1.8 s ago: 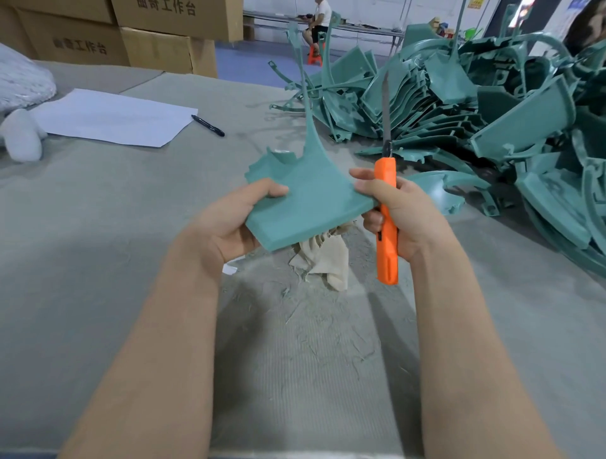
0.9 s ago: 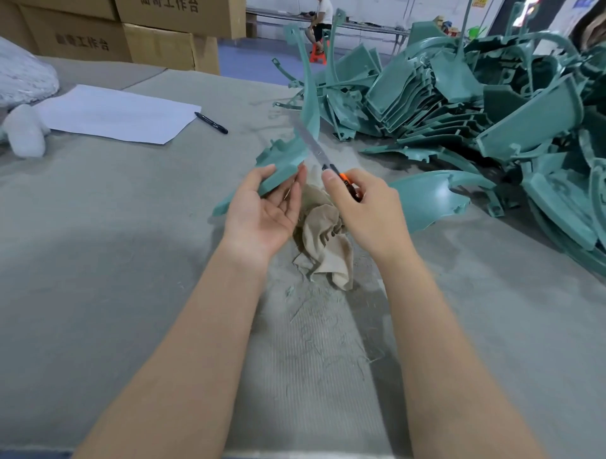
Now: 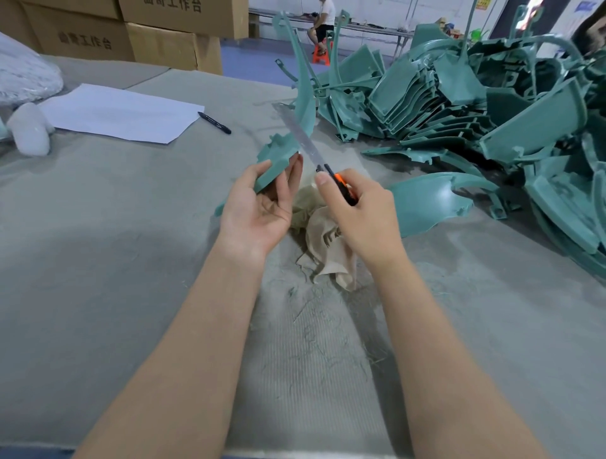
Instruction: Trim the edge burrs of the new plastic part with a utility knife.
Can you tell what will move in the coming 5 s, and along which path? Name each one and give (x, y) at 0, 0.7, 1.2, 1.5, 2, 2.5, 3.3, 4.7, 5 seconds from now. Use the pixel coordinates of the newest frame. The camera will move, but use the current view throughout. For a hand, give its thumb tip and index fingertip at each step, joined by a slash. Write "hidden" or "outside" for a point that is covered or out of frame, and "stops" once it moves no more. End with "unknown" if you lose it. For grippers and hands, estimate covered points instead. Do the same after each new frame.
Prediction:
teal plastic part: (282, 150) (257, 148) (306, 163) (307, 169) (302, 166) (310, 158) (287, 162) stops
orange utility knife: (341, 185) (341, 176) (378, 172) (367, 179) (361, 185) (320, 196) (341, 188) stops
left hand: (278, 160)/(294, 151) (278, 161)/(274, 156) (301, 190)/(298, 191) (302, 166)/(304, 160) (298, 165)/(306, 156) (298, 174)/(303, 171) (283, 164)/(291, 147) (284, 166)/(294, 156) (283, 166)/(291, 152)
right hand: (319, 175)/(332, 204) (328, 158)/(328, 192) (359, 160)/(361, 162) (347, 169)/(351, 165) (335, 181)/(334, 181) (297, 201)/(294, 199) (314, 186)/(319, 168) stops

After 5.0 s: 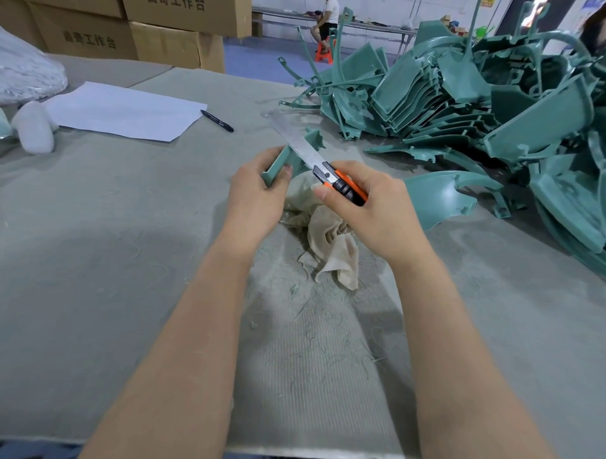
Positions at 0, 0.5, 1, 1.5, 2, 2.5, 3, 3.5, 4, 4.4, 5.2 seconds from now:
teal plastic part: (290, 160) (292, 158) (290, 159) (297, 152) (291, 159) (299, 151) (301, 159) (293, 159) (292, 159) (293, 161) (297, 163)
orange utility knife: (345, 185) (347, 181) (343, 189) (325, 199) (340, 189) (321, 199) (364, 183) (357, 185) (350, 193) (349, 199) (354, 185)
left hand: (285, 163)/(293, 150) (286, 161)/(297, 145) (287, 163)/(297, 154) (285, 165)/(293, 154) (288, 162)/(297, 152) (289, 166)/(292, 158) (288, 174)/(300, 151) (282, 171)/(297, 151) (282, 171)/(297, 151) (284, 174)/(301, 157) (287, 176)/(301, 155)
right hand: (316, 186)/(320, 169) (319, 182)/(321, 167) (314, 190)/(315, 173) (298, 206)/(299, 189) (311, 191)/(312, 175) (294, 205)/(295, 191) (345, 174)/(353, 165) (335, 181)/(338, 172) (324, 190)/(323, 186) (322, 195)/(315, 191) (332, 173)/(327, 181)

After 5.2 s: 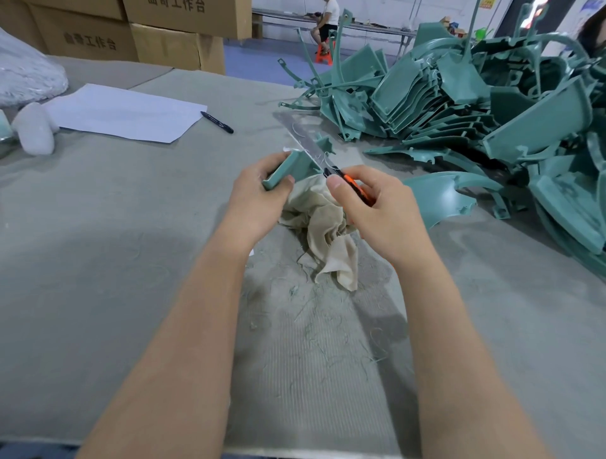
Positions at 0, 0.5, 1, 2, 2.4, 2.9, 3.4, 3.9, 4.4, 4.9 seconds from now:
teal plastic part: (296, 165) (294, 167) (306, 162) (307, 155) (314, 144) (311, 164) (273, 153) (307, 174) (300, 164) (319, 168)
orange utility knife: (353, 186) (349, 190) (312, 206) (328, 185) (312, 187) (365, 176) (409, 189) (395, 179) (414, 184) (407, 175)
left hand: (286, 177)/(301, 156) (287, 178)/(304, 162) (289, 184)/(298, 167) (288, 177)/(298, 173) (302, 183)/(305, 187) (294, 179)/(302, 162) (266, 153)/(259, 151) (277, 171)/(282, 173) (275, 162)/(278, 157) (281, 180)/(288, 174)
right hand: (331, 174)/(326, 183) (322, 180)/(325, 173) (282, 203)/(282, 195) (301, 179)/(300, 178) (284, 191)/(295, 159) (329, 162)/(343, 168) (390, 172)/(401, 184) (365, 160)/(380, 174) (403, 149)/(396, 176) (391, 154)/(402, 191)

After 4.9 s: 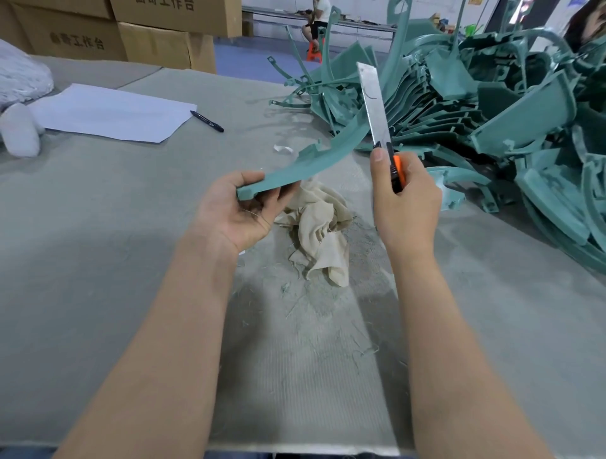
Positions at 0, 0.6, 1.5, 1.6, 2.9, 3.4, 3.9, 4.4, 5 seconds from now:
teal plastic part: (308, 165) (294, 148) (297, 137) (308, 161) (300, 157) (299, 159) (290, 142) (280, 133) (303, 166)
orange utility knife: (395, 170) (341, 179) (377, 188) (394, 181) (381, 168) (367, 172) (315, 195) (311, 192) (398, 189)
left hand: (270, 178)/(277, 172) (260, 167)/(277, 152) (221, 107)/(287, 117) (240, 114)/(299, 136) (282, 183)/(292, 171) (288, 178)/(304, 174) (270, 171)/(282, 166) (260, 175)/(271, 168) (278, 167)/(286, 159)
right hand: (379, 149)/(390, 186) (320, 160)/(328, 189) (351, 170)/(351, 159) (368, 168)/(364, 158) (365, 141)/(378, 187) (343, 152)/(366, 187) (289, 184)/(311, 201) (286, 178)/(297, 203) (375, 158)/(376, 174)

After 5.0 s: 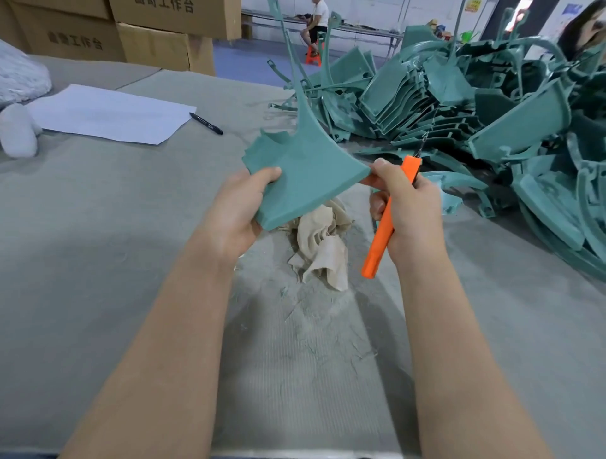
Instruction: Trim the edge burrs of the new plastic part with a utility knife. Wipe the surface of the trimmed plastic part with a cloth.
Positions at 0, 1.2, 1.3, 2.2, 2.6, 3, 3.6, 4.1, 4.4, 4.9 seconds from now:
teal plastic part: (303, 170) (310, 173) (312, 171) (266, 104) (259, 124) (209, 122) (233, 104) (278, 83) (266, 32) (300, 104)
orange utility knife: (398, 194) (395, 199) (397, 203) (339, 237) (345, 238) (386, 247) (380, 245) stops
beige cloth: (322, 238) (322, 238) (322, 238) (322, 238) (322, 238) (322, 238) (388, 101) (308, 167) (321, 58) (339, 172)
left hand: (278, 170)/(287, 163) (280, 169)/(286, 164) (280, 170)/(287, 163) (277, 142)/(279, 152) (239, 145)/(253, 131) (207, 149)/(206, 142) (235, 145)/(247, 134) (254, 104)/(275, 97) (242, 15)/(261, 14) (277, 128)/(295, 121)
right hand: (375, 163)/(375, 179) (362, 172)/(368, 186) (366, 169)/(368, 180) (304, 220)/(314, 225) (314, 236)/(312, 237) (367, 226)/(385, 240) (408, 122)/(410, 122) (351, 148)/(339, 137) (245, 210)/(231, 221) (381, 169)/(350, 160)

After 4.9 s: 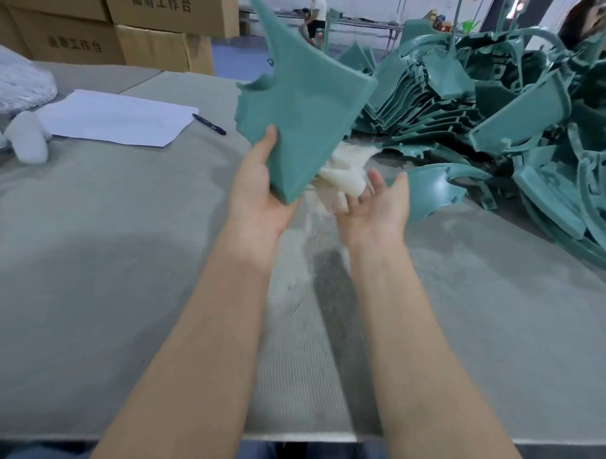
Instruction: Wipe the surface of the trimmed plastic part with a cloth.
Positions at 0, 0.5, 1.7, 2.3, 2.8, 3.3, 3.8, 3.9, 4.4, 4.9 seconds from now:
teal plastic part: (303, 104) (217, 85) (267, 96) (285, 92) (266, 96) (268, 100) (286, 107) (289, 108) (347, 114) (339, 107)
orange utility knife: (383, 238) (383, 238) (383, 238) (383, 238) (383, 238) (383, 238) (387, 246) (386, 242) (496, 258) (510, 284)
beige cloth: (343, 170) (276, 133) (318, 145) (343, 144) (320, 147) (322, 150) (335, 160) (338, 160) (415, 170) (408, 159)
left hand: (281, 128)/(299, 121) (224, 117)/(229, 103) (268, 121)/(275, 108) (280, 117)/(290, 109) (264, 122)/(273, 111) (269, 125)/(281, 115) (280, 130)/(295, 125) (282, 130)/(300, 127) (336, 134)/(364, 129) (328, 130)/(348, 125)
right hand: (383, 165)/(353, 157) (300, 229)/(289, 233) (337, 316)/(331, 351) (320, 282)/(318, 305) (304, 318)/(297, 345) (304, 308)/(305, 335) (372, 237)/(397, 230) (377, 243)/(396, 237) (495, 276)/(501, 252) (337, 246)/(378, 235)

